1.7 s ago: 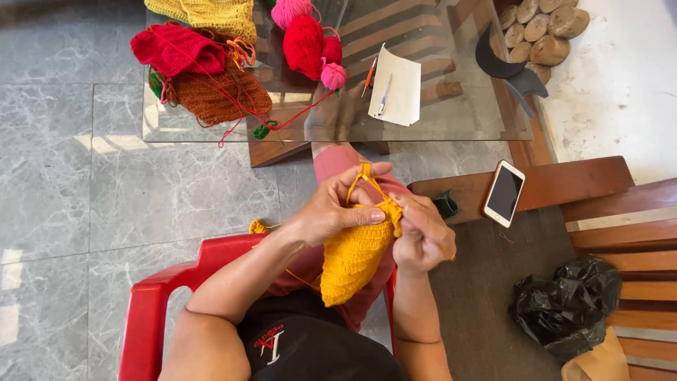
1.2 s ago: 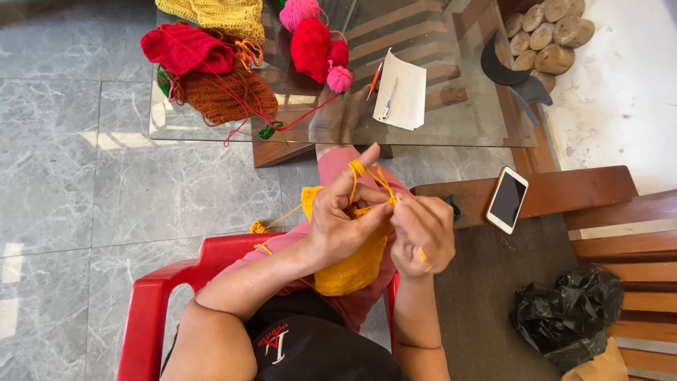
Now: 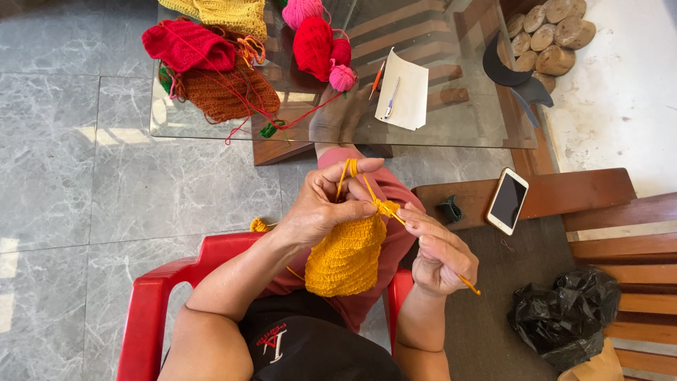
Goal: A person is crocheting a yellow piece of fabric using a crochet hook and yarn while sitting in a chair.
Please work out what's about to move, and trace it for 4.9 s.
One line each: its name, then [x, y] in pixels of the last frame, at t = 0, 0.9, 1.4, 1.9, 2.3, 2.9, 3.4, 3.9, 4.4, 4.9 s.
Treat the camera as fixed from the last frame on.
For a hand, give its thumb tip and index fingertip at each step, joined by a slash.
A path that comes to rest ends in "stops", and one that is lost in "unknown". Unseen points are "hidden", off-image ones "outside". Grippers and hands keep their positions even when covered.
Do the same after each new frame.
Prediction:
yellow crochet fabric with working yarn: [347, 254] [354, 259] [381, 251] [356, 246] [362, 255] [348, 255] [346, 256] [344, 257] [344, 260] [364, 264]
orange-gold crochet hook: [428, 246] [416, 218] [474, 226] [433, 202] [439, 207] [438, 206] [443, 211] [443, 214] [438, 212] [432, 224]
left hand: [378, 210]/[380, 162] [392, 224]/[394, 172] [361, 177]/[341, 179] [408, 215]/[394, 116] [410, 214]/[397, 140] [386, 208]/[390, 156] [384, 209]/[391, 163] [381, 208]/[391, 164] [385, 222]/[400, 172] [403, 226]/[392, 160]
right hand: [427, 258]/[424, 246] [423, 226]/[414, 218] [485, 229]/[471, 219] [448, 206]/[442, 200] [457, 209]/[444, 202] [456, 204]/[447, 200] [461, 212]/[452, 205] [459, 215]/[452, 206] [459, 205]/[450, 199] [438, 231]/[430, 218]

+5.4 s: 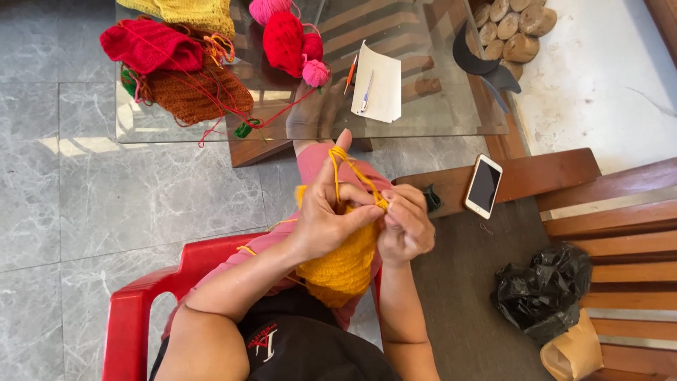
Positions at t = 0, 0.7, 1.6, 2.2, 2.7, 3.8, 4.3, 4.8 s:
orange-gold crochet hook: [400, 216] [428, 226] [429, 238] [431, 232] [431, 227] [407, 208] [394, 204] [404, 199]
left hand: [382, 213]/[349, 136] [373, 207]/[360, 140] [369, 226]/[380, 167] [368, 234]/[383, 174] [367, 225]/[380, 176] [363, 212]/[375, 175] [372, 232]/[371, 151] [365, 209]/[368, 191]
right hand: [386, 222]/[386, 209] [439, 234]/[429, 222] [437, 248]/[426, 236] [447, 240]/[432, 233] [444, 229]/[433, 223] [427, 204]/[415, 202] [423, 196]/[417, 187] [429, 193]/[420, 188]

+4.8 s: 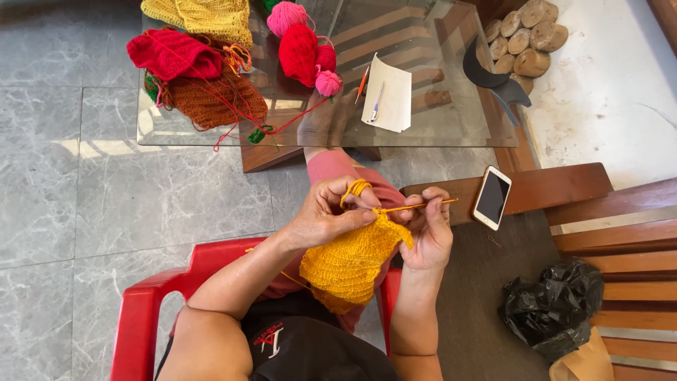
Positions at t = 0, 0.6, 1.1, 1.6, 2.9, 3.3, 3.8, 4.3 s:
orange-gold crochet hook: [413, 206] [412, 208] [413, 213] [410, 216] [422, 217] stops
left hand: [374, 214]/[377, 197] [358, 210]/[357, 207] [363, 209]/[360, 207] [367, 207]/[368, 209] [364, 209]/[364, 212] stops
right hand: [437, 201]/[429, 196] [431, 207]/[421, 201] [425, 212]/[416, 205] [422, 215]/[412, 210] [434, 217]/[425, 214] stops

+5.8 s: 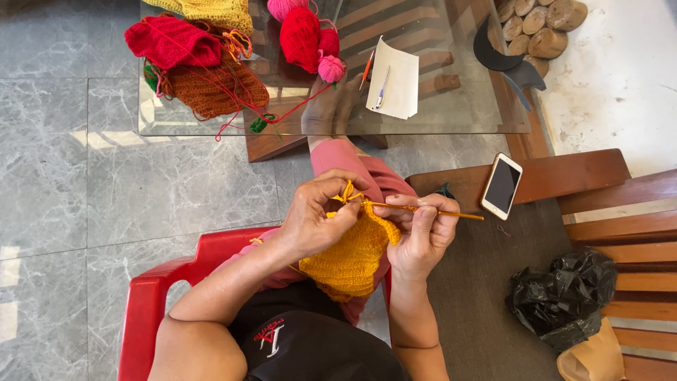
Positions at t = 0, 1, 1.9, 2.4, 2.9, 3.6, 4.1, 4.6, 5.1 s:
orange-gold crochet hook: [425, 210] [425, 210] [424, 207] [424, 208] [407, 191] [415, 188] [414, 191] [420, 193] [426, 195]
left hand: [358, 204]/[357, 208] [357, 207]/[358, 209] [364, 210]/[364, 202] [368, 213]/[363, 202] [375, 205]/[373, 164] [370, 199]/[368, 193] [368, 199]/[370, 198] stops
right hand: [435, 210]/[425, 206] [434, 210]/[425, 206] [433, 205]/[425, 202] [435, 206]/[426, 203] [421, 186]/[408, 186] [431, 186]/[420, 185] [430, 188]/[418, 187] [437, 190]/[425, 187] [441, 194]/[428, 192]

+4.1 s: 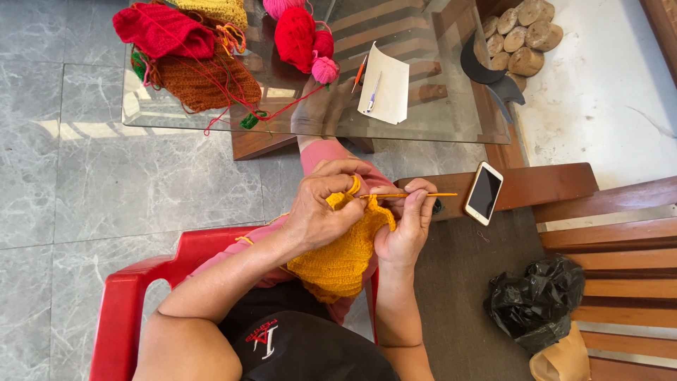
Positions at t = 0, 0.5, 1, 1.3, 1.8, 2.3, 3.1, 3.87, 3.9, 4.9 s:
yellow crochet fabric with working yarn: [338, 252] [335, 249] [337, 250] [336, 250] [334, 251] [337, 246] [335, 256] [329, 259] [329, 259] [324, 270]
orange-gold crochet hook: [408, 195] [413, 197] [419, 199] [416, 200] [401, 198] [402, 197] [406, 200] [404, 201] [405, 203] [424, 247]
left hand: [364, 201]/[367, 200] [360, 203]/[361, 202] [362, 203]/[362, 200] [363, 204]/[364, 199] [358, 208]/[341, 135] [341, 189]/[334, 212] [373, 225]/[340, 134] [362, 238]/[361, 147] [362, 239]/[364, 149] [347, 250]/[391, 206]
right hand: [424, 193]/[412, 191] [430, 195]/[418, 192] [434, 199]/[420, 196] [430, 198]/[418, 197] [420, 191]/[409, 192] [419, 190]/[409, 190] [416, 197]/[404, 195] [418, 199]/[409, 194] [418, 200]/[410, 195] [427, 256]/[421, 259]

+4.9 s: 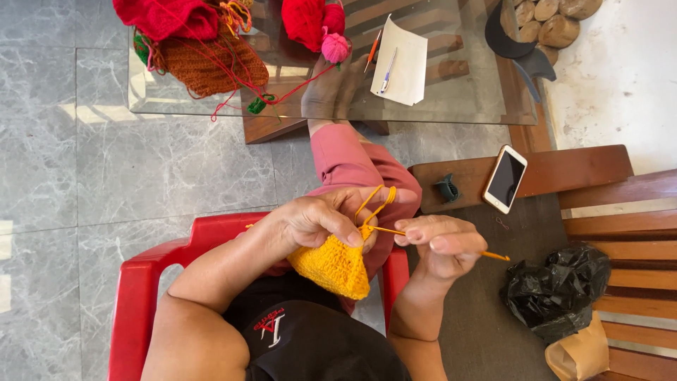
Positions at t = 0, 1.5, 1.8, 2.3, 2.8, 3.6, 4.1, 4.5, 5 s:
yellow crochet fabric with working yarn: [332, 264] [341, 262] [333, 262] [336, 257] [348, 252] [344, 252] [339, 253] stops
orange-gold crochet hook: [439, 242] [438, 221] [434, 241] [430, 208] [429, 205] [430, 203] [429, 203] [426, 202] [423, 201]
left hand: [356, 244]/[404, 197] [373, 232]/[383, 151] [355, 232]/[390, 176] [379, 217]/[380, 140] [382, 202]/[373, 141] [371, 209]/[375, 144] [363, 210]/[376, 149] [360, 213]/[378, 153] [358, 217]/[381, 158]
right hand: [442, 251]/[435, 255] [444, 226]/[443, 224] [435, 250]/[430, 251] [438, 208]/[437, 205] [430, 207]/[424, 198] [445, 203]/[436, 195] [443, 203]/[437, 194] stops

